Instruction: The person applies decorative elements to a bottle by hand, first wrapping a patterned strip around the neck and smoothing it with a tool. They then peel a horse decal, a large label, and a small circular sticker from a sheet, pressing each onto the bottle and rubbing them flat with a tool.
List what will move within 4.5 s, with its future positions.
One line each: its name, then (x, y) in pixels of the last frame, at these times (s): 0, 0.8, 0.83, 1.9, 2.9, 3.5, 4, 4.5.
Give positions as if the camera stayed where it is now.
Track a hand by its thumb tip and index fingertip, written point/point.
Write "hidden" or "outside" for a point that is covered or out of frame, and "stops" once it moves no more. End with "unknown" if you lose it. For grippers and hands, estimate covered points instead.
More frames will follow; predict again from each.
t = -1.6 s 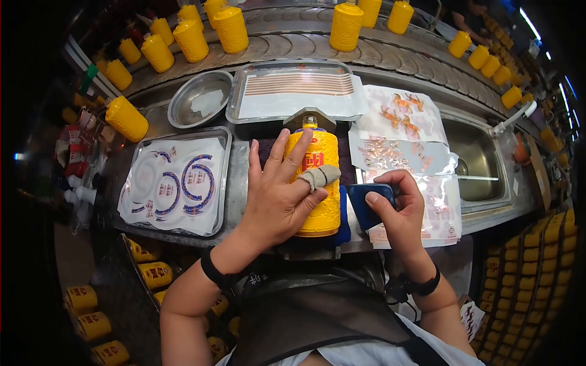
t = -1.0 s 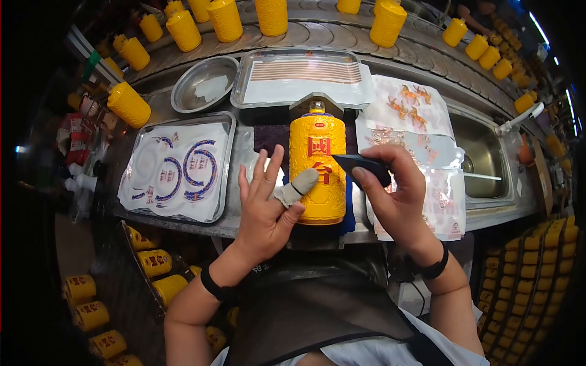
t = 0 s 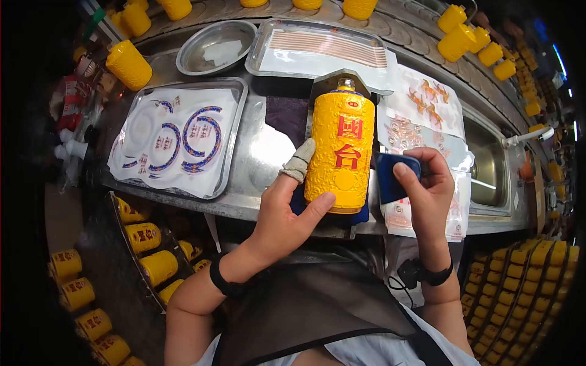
blue plastic scraper: (396, 177) (465, 217) (465, 217) (470, 168) hidden hidden hidden hidden
small round emblem decal: hidden (455, 204) (454, 204) (459, 153) (344, 179) (346, 182) stops
left hand: (330, 195)/(309, 146) (293, 190)/(281, 147) (293, 189)/(281, 147) (290, 188)/(279, 151) (333, 201)/(308, 152) (326, 188)/(306, 148) (333, 196)/(312, 149) (331, 193)/(309, 146)
right hand: (397, 166)/(404, 153) (466, 183)/(463, 193) (466, 181)/(464, 189) (466, 152)/(470, 151) (359, 197)/(359, 197) (372, 190)/(373, 191) (356, 195)/(370, 193) (367, 201)/(372, 192)

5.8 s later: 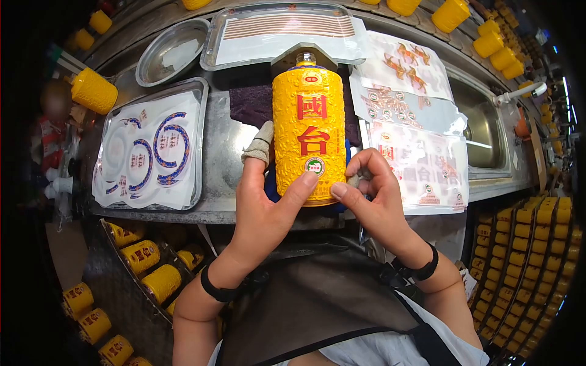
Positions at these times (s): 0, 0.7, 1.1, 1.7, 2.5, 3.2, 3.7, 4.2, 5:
left hand: (311, 173)/(276, 131) (303, 175)/(275, 133) (305, 186)/(274, 134) (307, 187)/(275, 135) (280, 179)/(267, 138) (291, 186)/(272, 138) (295, 185)/(274, 137) (296, 189)/(273, 138) (275, 182)/(265, 139)
right hand: (332, 189)/(350, 176) (332, 189)/(350, 177) (332, 188)/(349, 176) (332, 188)/(350, 176) (341, 181)/(350, 176) (335, 184)/(350, 174) (334, 185)/(350, 175) (330, 185)/(350, 175) (336, 182)/(350, 175)

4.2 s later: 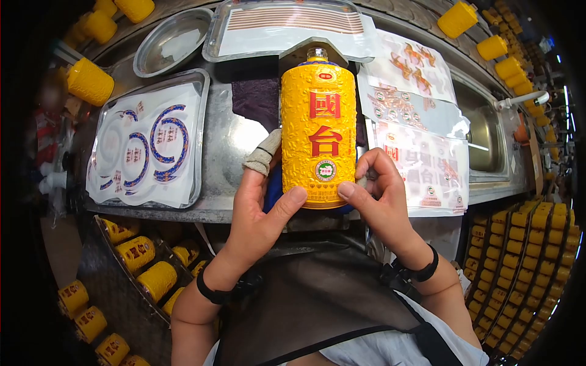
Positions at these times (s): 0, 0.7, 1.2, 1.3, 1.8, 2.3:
left hand: (306, 191)/(281, 136) (282, 183)/(272, 137) (301, 190)/(279, 138) (301, 190)/(279, 138) unknown
right hand: (339, 187)/(359, 177) (345, 184)/(359, 177) (344, 187)/(359, 176) (344, 186)/(358, 176) (351, 186)/(358, 178) (349, 188)/(357, 178)

